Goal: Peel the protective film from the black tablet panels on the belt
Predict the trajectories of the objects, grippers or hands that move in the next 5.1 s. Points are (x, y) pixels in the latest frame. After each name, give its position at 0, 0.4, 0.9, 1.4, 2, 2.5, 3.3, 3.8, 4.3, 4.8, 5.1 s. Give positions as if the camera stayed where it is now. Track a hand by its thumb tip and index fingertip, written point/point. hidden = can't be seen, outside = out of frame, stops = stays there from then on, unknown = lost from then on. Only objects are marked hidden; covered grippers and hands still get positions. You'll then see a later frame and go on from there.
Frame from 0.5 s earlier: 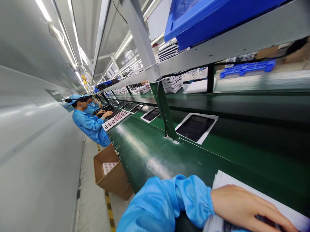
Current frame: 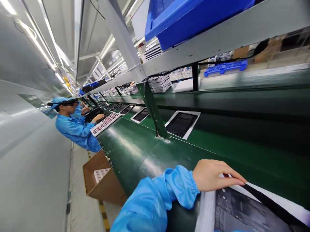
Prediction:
small glossy black film piece: (269, 203) (255, 193) (254, 206) (259, 214) (257, 214) stops
left hand: (245, 185)/(247, 183) (234, 175)/(236, 170) (235, 186)/(236, 187) (237, 193)/(241, 196) (237, 193)/(242, 197) (237, 193)/(242, 197) (237, 194)/(242, 197) (237, 193)/(242, 197) (237, 194)/(241, 197) (237, 194)/(242, 197) (236, 197)/(242, 196)

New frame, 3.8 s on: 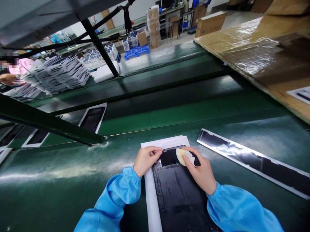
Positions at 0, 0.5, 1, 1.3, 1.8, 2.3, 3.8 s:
left hand: (160, 152)/(163, 152) (160, 153)/(163, 152) (160, 153)/(163, 152) (161, 155)/(163, 152) (161, 155)/(163, 152) (160, 155)/(163, 153) (161, 177)/(164, 166)

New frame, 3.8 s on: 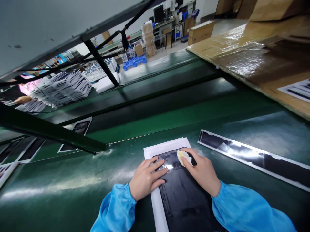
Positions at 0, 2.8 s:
yellow and white wiping pad: (184, 157) (226, 146)
black tablet panel on white sheet: (183, 192) (182, 115)
left hand: (165, 180)/(168, 170) (160, 111)/(160, 109)
right hand: (183, 155)/(180, 151) (234, 143)/(223, 137)

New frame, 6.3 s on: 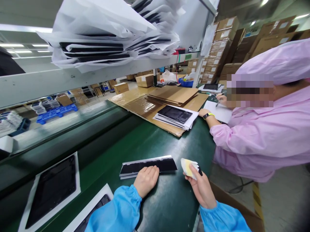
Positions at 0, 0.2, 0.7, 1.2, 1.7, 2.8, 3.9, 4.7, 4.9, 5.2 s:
yellow and white wiping pad: (189, 168) (189, 170) (178, 179) (164, 178) (161, 188) hidden (103, 206) (103, 207) (103, 207) (101, 209)
small glossy black film piece: (130, 168) (129, 170) (131, 164) (135, 169) (133, 168) (97, 220) (90, 227) stops
long black film strip: (156, 166) (157, 169) (160, 174) (158, 169) (153, 182) hidden (141, 175) stops
left hand: (155, 172)/(158, 170) (157, 175)/(158, 173) (155, 176)/(157, 174) (152, 181)/(153, 177) (142, 180)/(144, 174) (76, 228)/(79, 231) (78, 230)/outside (78, 230)/outside stops
right hand: (189, 164)/(186, 164) (189, 165)/(186, 165) (178, 175)/(173, 176) (165, 175)/(160, 175) (159, 187)/(157, 187) unknown

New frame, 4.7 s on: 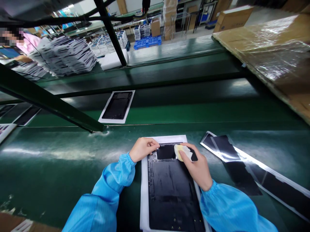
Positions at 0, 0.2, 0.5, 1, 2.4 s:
yellow and white wiping pad: (183, 153) (182, 153) (181, 152) (181, 152) (165, 151)
small glossy black film piece: (166, 152) (166, 152) (166, 152) (166, 152) (159, 153)
left hand: (159, 146)/(158, 148) (159, 146)/(158, 149) (158, 147)/(158, 148) (158, 149)/(158, 147) (159, 165)/(159, 150)
right hand: (182, 151)/(181, 146) (182, 151)/(181, 146) (181, 152)/(179, 147) (181, 152)/(179, 147) (166, 150)/(163, 145)

